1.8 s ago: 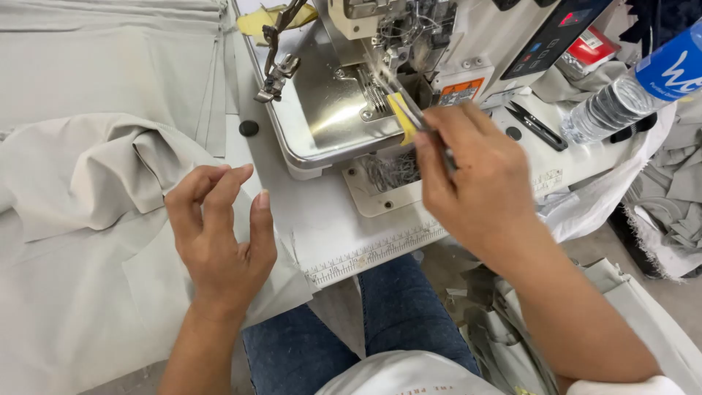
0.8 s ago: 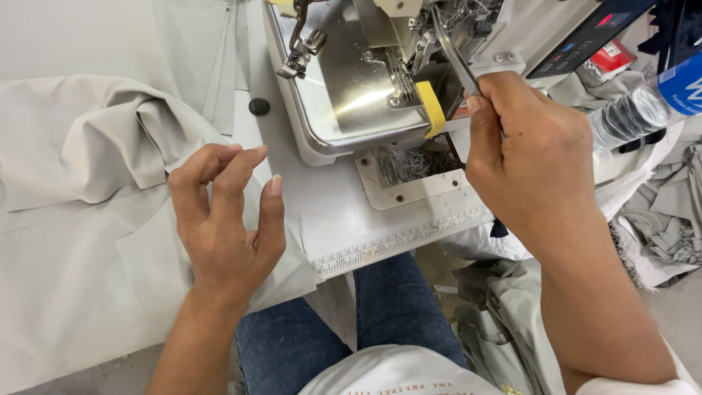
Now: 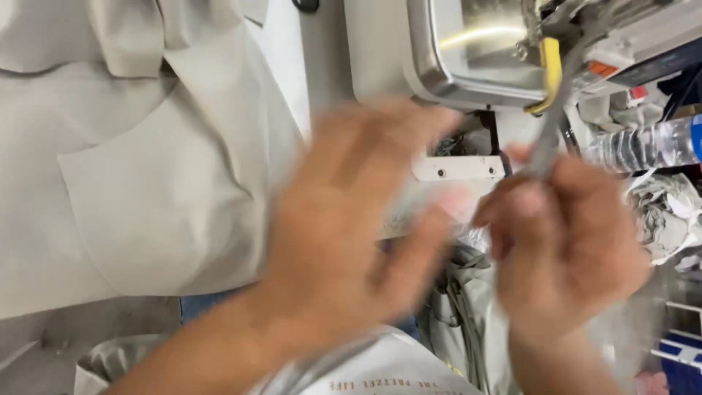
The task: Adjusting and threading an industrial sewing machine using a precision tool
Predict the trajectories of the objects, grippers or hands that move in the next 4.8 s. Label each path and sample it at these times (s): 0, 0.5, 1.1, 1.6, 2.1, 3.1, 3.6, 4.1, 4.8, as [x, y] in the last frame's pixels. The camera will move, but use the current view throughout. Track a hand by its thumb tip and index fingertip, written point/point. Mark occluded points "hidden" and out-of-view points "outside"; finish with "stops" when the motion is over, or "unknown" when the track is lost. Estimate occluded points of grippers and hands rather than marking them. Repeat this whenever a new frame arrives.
curved metal tweezers: [552, 126] [521, 27] outside outside outside outside outside [592, 75] [595, 224]
left hand: [446, 197]/[451, 117] [483, 87]/[495, 31] outside outside outside outside outside outside [575, 236]/[591, 220]
right hand: [535, 182]/[523, 158] [512, 195]/[534, 160] [479, 192]/[473, 165] [476, 196]/[471, 170] [475, 198]/[472, 172] [474, 198]/[469, 172] [476, 197]/[469, 172] [473, 199]/[467, 174] [519, 239]/[495, 267]

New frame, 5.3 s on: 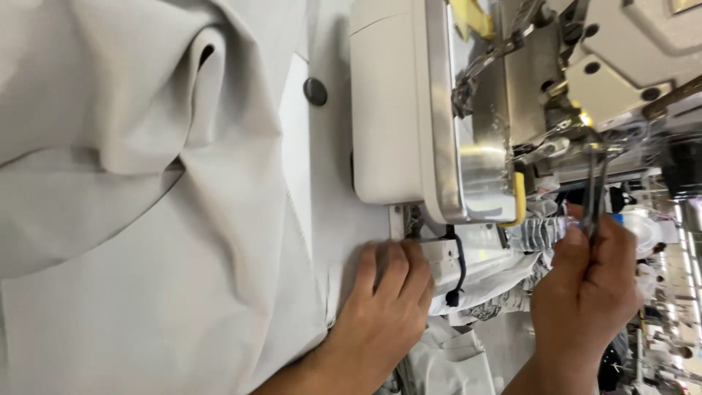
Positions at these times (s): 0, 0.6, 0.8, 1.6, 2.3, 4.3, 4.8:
curved metal tweezers: [593, 200] [583, 198] [577, 200] [557, 253] [557, 260] hidden [518, 246]
thin pale sewing thread: hidden hidden hidden hidden hidden outside [541, 297]
left hand: [415, 284]/[413, 252] [419, 281]/[415, 260] [418, 282]/[417, 261] [619, 163]/[643, 137] [655, 192]/[649, 206] outside [530, 361]/[520, 375]
right hand: [581, 229]/[587, 217] [574, 239]/[581, 217] [564, 239]/[569, 219] [493, 254]/[479, 236] [490, 258]/[480, 240] outside [488, 251]/[488, 244]

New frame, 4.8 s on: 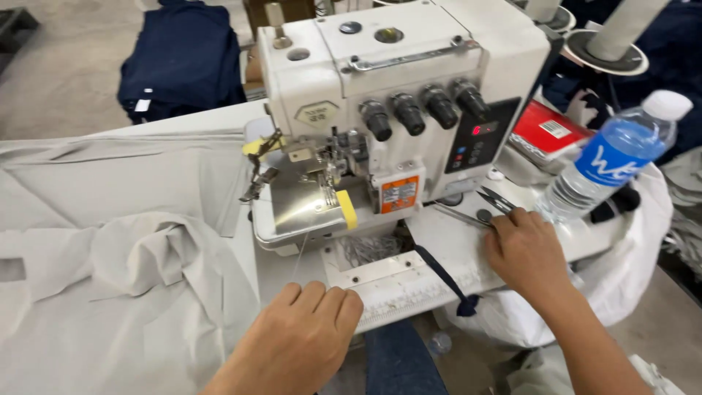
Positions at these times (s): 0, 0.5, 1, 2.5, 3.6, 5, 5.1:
curved metal tweezers: [468, 218] [472, 213] [472, 213] [467, 218] [378, 274] [360, 145] [361, 143]
black thread snips: [499, 202] [492, 190] [434, 241] [498, 198] stops
thin pale sewing thread: [301, 257] [302, 235] hidden [315, 232] [333, 250] hidden hidden
left hand: [334, 306]/[337, 319] [332, 274]/[340, 288] [368, 214]/[366, 213] [292, 231]/[299, 232] [311, 249]/[298, 233] [242, 271]/[225, 252] [243, 271]/[226, 253]
right hand: [490, 235]/[497, 228] [505, 208]/[506, 203] [429, 250]/[431, 236] [482, 225]/[482, 220] [380, 304]/[380, 285] [362, 125]/[377, 165] [350, 125]/[367, 150]

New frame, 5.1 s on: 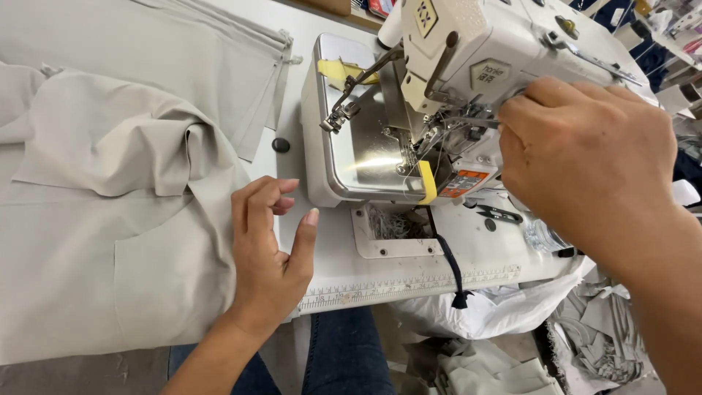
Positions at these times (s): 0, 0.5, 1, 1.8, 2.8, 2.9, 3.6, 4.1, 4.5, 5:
curved metal tweezers: [480, 123] [481, 121] [475, 119] [479, 131] [442, 214] [445, 199] [426, 194] [420, 203] [393, 268] [378, 294]
thin pale sewing thread: hidden hidden hidden [412, 178] hidden hidden hidden hidden [392, 183] hidden
left hand: [309, 215]/[295, 187] [309, 217]/[298, 190] [309, 217]/[299, 191] [308, 217]/[297, 192] [309, 218]/[299, 191] [309, 218]/[300, 193] [311, 224]/[301, 197] [310, 223]/[301, 196] [361, 196]/[364, 196] [386, 168]/[402, 158]
right hand: [519, 103]/[519, 136] [515, 100]/[518, 136] [507, 106]/[511, 132] [508, 131]/[512, 153] [448, 213]/[419, 210] [448, 201]/[423, 197] [431, 175]/[410, 173] [415, 191]/[409, 199] [388, 253]/[382, 267] [373, 281]/[363, 295]

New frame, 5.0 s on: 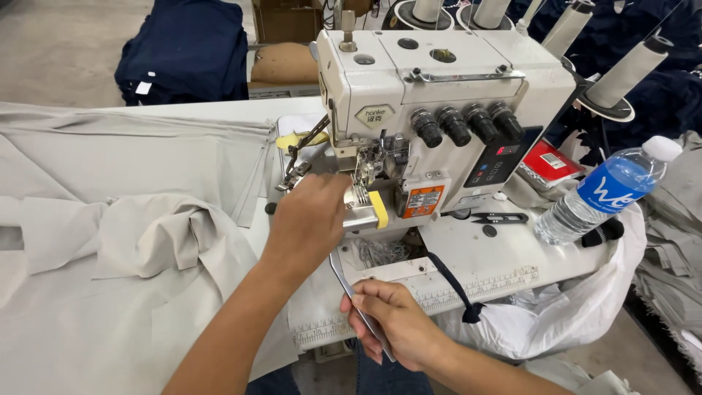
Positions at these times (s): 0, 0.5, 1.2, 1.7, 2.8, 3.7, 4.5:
curved metal tweezers: [359, 307] [397, 235] [382, 268] [349, 326] [389, 168] [385, 165] [380, 163]
left hand: [334, 200]/[346, 189] [332, 260]/[351, 263] [365, 177]/[363, 172] [331, 246]/[336, 255] [320, 206]/[327, 185] [341, 185]/[351, 167] [340, 186]/[355, 169]
right hand: [353, 296]/[345, 311] [376, 254]/[361, 231] [377, 270]/[363, 269] [356, 325]/[346, 329] [415, 182]/[406, 175] [409, 181]/[403, 168] [415, 184]/[401, 166]

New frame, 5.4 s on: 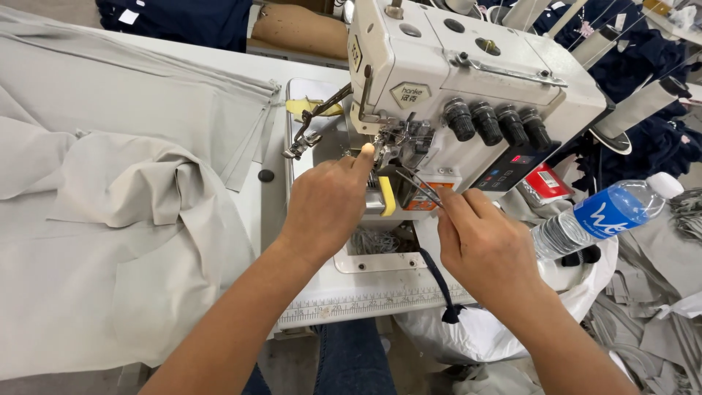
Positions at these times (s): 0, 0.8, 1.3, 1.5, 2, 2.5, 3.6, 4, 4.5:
curved metal tweezers: [424, 189] [440, 240] [464, 239] [470, 236] [470, 236] [470, 236] [474, 245] [451, 259] [427, 237]
black thread snips: [495, 225] [495, 225] [495, 225] [495, 225] [477, 227] [439, 238] [494, 223] stops
thin pale sewing thread: hidden [411, 213] [399, 204] [413, 207] hidden hidden hidden [413, 230] [401, 208]
left hand: [348, 167]/[367, 153] [397, 265]/[415, 252] [427, 259]/[418, 274] [453, 273]/[436, 282] [399, 210]/[405, 230] [421, 203]/[421, 220] unknown
right hand: [445, 208]/[440, 195] [412, 251]/[403, 250] [468, 251]/[470, 234] [473, 244]/[473, 234] [491, 237]/[481, 225] [432, 236]/[437, 241] [487, 255]/[484, 253] [465, 265]/[455, 248] [439, 258]/[438, 247]

